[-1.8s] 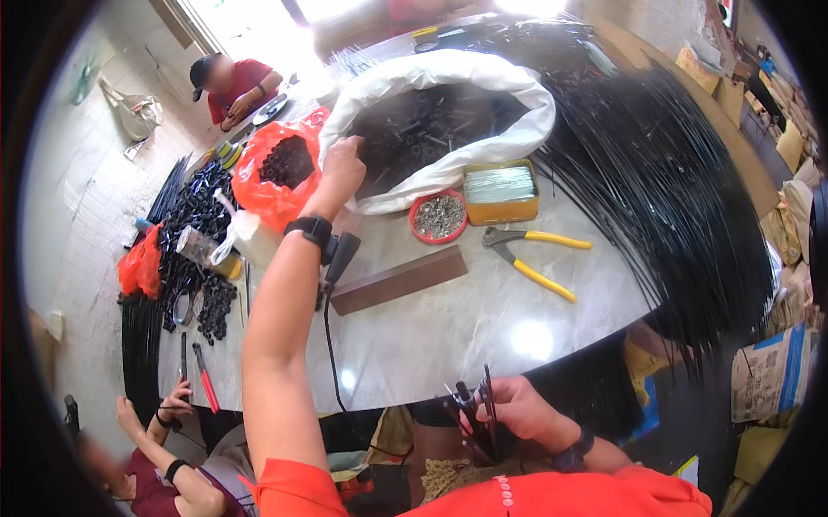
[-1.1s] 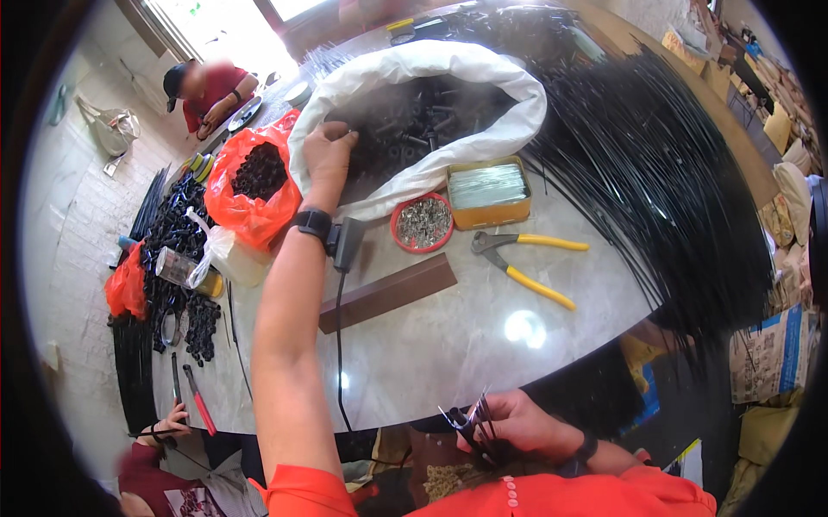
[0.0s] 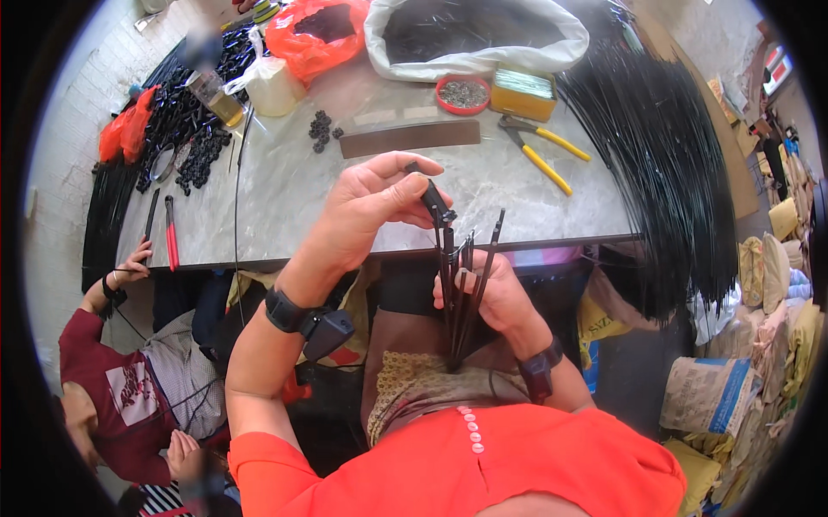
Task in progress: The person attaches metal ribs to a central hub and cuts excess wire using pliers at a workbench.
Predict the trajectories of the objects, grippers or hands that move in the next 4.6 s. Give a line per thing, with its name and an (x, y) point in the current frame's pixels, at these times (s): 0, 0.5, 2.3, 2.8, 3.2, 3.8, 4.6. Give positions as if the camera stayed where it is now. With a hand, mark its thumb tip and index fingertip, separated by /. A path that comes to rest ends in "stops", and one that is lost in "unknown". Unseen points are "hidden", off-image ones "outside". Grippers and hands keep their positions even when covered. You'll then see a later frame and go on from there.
black plastic tubular hub: (432, 198) (448, 211) (469, 228) (512, 223) (525, 225) (534, 233) (528, 235)
bundle of black metal ribs threaded on wire: (461, 295) (471, 298) (503, 315) (520, 314) (523, 317) stops
left hand: (422, 173)/(438, 170) (451, 197)/(457, 186) (466, 253)/(472, 227) (509, 236)/(512, 221) (521, 244)/(524, 232) (527, 255)/(530, 247) (526, 257)/(547, 217)
right hand: (458, 273)/(447, 273) (466, 273)/(453, 274) (474, 285)/(461, 287) (506, 275)/(498, 287) (513, 277)/(502, 287) (522, 279)/(506, 292) (516, 284)/(503, 292)

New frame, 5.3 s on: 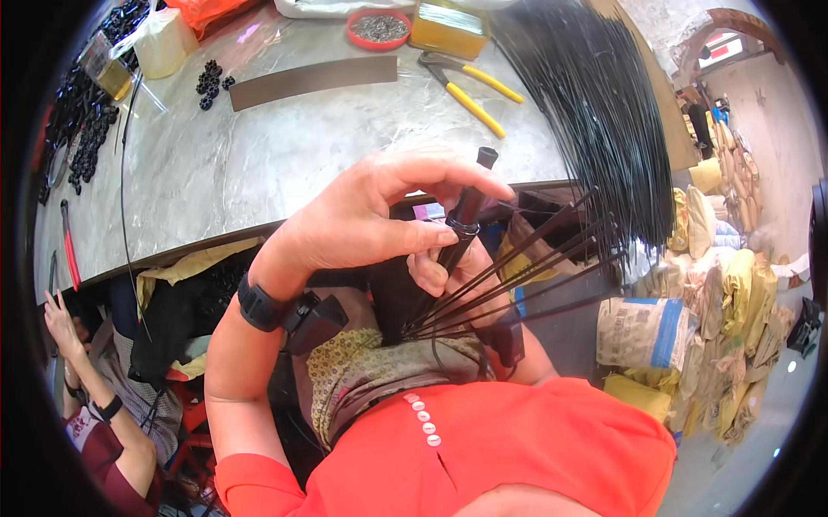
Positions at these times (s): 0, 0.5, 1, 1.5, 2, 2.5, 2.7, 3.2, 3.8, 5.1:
black plastic tubular hub: (472, 194) (431, 186) (369, 203) (294, 224) (268, 244) (264, 244) (252, 252) (260, 256) (288, 245) (227, 289)
bundle of black metal ribs threaded on wire: (476, 284) (452, 278) (416, 280) (357, 293) (335, 306) (322, 308) (319, 314) (322, 315) (341, 313) (280, 336)
left hand: (451, 242)/(486, 195) (425, 236)/(444, 149) (374, 269)/(371, 200) (329, 272)/(296, 206) (307, 279)/(275, 227) (307, 285)/(277, 231) (296, 294)/(268, 238) (300, 300)/(281, 252) (321, 276)/(298, 238) (273, 319)/(254, 296)
right hand: (444, 244)/(432, 256) (429, 240)/(400, 251) (400, 258)/(366, 255) (358, 265)/(337, 272) (328, 297)/(316, 282) (318, 289)/(311, 281) (314, 289)/(303, 285) (324, 273)/(314, 296) (349, 272)/(336, 288) (310, 329)/(297, 301)

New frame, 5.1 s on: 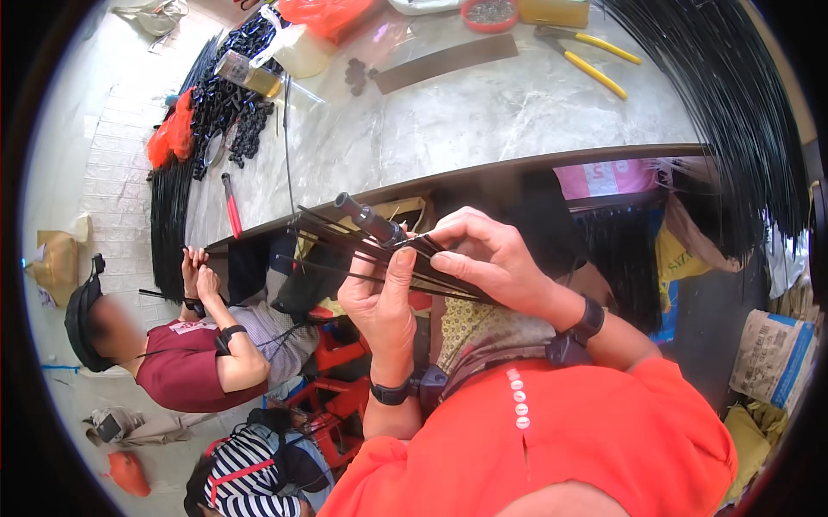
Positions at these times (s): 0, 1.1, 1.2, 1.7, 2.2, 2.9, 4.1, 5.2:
black plastic tubular hub: (371, 221) (360, 231) (359, 232) (358, 235) (354, 236) (357, 230) (365, 220) (365, 237)
bundle of black metal ribs threaded on wire: (411, 265) (393, 270) stops
left hand: (407, 248)/(394, 229) (397, 258)/(377, 237) (397, 258)/(377, 237) (398, 260)/(375, 240) (395, 260)/(375, 240) (392, 256)/(379, 239) (403, 247)/(394, 234) (399, 260)/(393, 240)
right hand: (440, 263)/(433, 240) (425, 258)/(429, 255) (423, 258)/(429, 250) (420, 265)/(430, 258) (417, 265)/(425, 258) (420, 264)/(423, 253) (419, 247)/(431, 244) (413, 258)/(435, 243)

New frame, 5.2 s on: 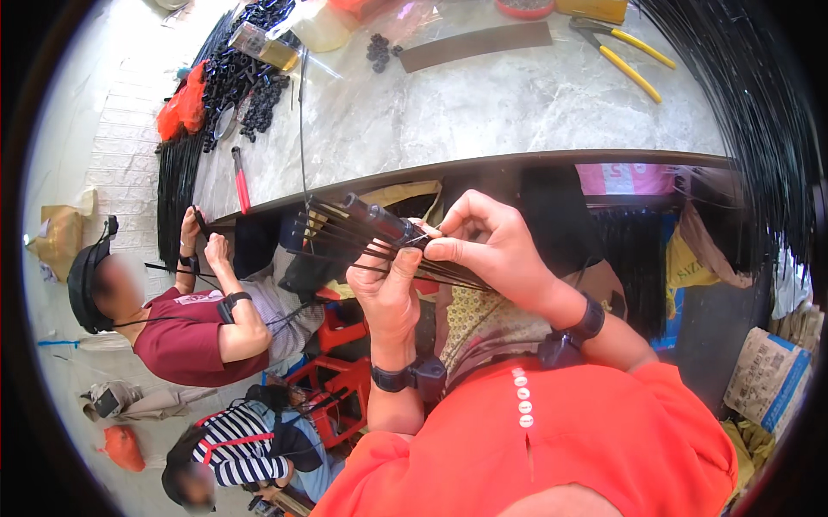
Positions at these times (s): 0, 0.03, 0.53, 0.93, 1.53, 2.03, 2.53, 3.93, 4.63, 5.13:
black plastic tubular hub: (382, 221) (382, 221) (372, 224) (365, 233) (353, 229) (350, 250) (351, 250) (366, 241) (399, 228) (407, 229)
bundle of black metal ribs threaded on wire: (408, 257) (408, 257) (396, 259) (390, 263) (369, 263) (364, 275) (364, 273) (379, 272) (402, 261) (408, 262)
left hand: (417, 247)/(410, 225) (418, 248)/(412, 226) (412, 250)/(397, 226) (409, 258)/(391, 235) (394, 251)/(380, 231) (396, 267)/(383, 248) (386, 272)/(380, 247) (405, 263)/(395, 242) (433, 254)/(425, 233) (437, 257)/(428, 236)
right hand: (431, 246)/(454, 232) (431, 247)/(453, 233) (427, 247)/(432, 238) (425, 257)/(425, 246) (416, 255)/(415, 243) (416, 268)/(418, 258) (412, 267)/(409, 249) (424, 260)/(422, 249) (443, 252)/(447, 223) (449, 253)/(447, 228)

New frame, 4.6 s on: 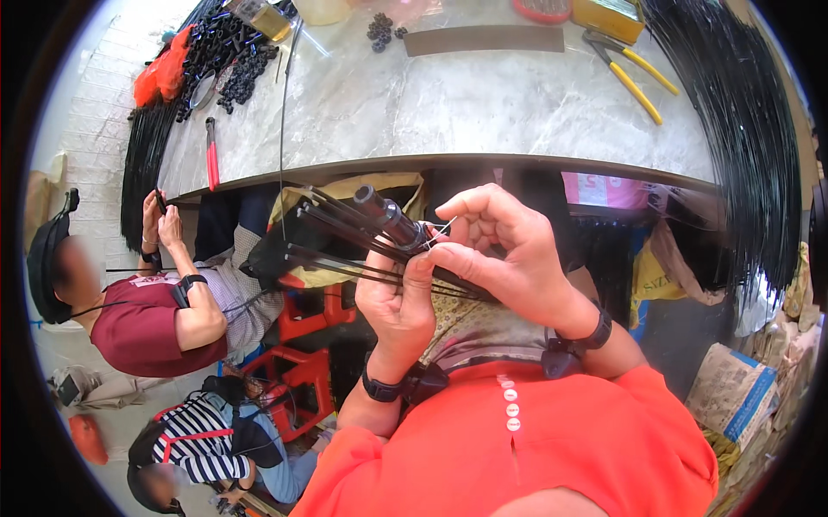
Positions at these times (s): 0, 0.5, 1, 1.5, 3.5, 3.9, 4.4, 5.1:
black plastic tubular hub: (392, 220) (399, 221) (397, 220) (397, 210) (407, 207) (409, 205) (411, 200) (402, 201)
yellow-handled pliers: (627, 66) (627, 66) (627, 66) (627, 66) (512, 260) (505, 255) (507, 242) (490, 225)
right hand: (441, 250)/(446, 219) (445, 251)/(447, 224) (460, 236)/(455, 221) (458, 255)/(456, 251) (517, 288)/(507, 262) (508, 281)/(501, 256) (513, 273)/(516, 242) (526, 240)/(498, 191)

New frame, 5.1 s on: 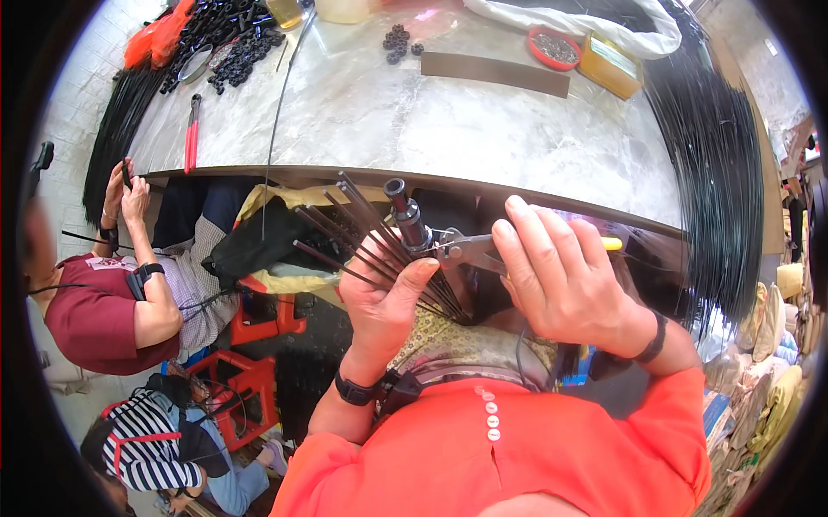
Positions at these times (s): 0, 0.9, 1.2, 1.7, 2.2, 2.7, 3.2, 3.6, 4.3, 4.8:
black plastic tubular hub: (408, 217) (426, 226) (450, 225) (450, 215) (466, 207) (464, 213) (469, 192) (491, 183) (480, 186) (476, 188)
bundle of black metal ribs threaded on wire: (399, 262) (409, 265) (424, 264) (428, 255) (441, 250) (436, 249) (442, 234) (454, 229) stops
yellow-handled pliers: (502, 251) (529, 273) (542, 286) (547, 277) (550, 274) (539, 305) (542, 271) (554, 267) (548, 279) (555, 285)
left hand: (431, 261)/(416, 236) (446, 272)/(429, 241) (462, 273)/(448, 243) (464, 263)/(450, 237) (474, 257)/(463, 234) (467, 260)/(460, 232) (476, 244)/(465, 220) (487, 234)/(476, 212) (475, 235)/(472, 215) (473, 236)/(472, 206)
right hand: (524, 267)/(510, 220) (530, 290)/(527, 241) (537, 319)/(555, 282) (551, 305)/(557, 253) (567, 302)/(560, 259) (544, 362)/(522, 341) (541, 304)/(552, 240) (563, 296)/(560, 244) (561, 316)/(527, 295) (562, 312)/(526, 305)

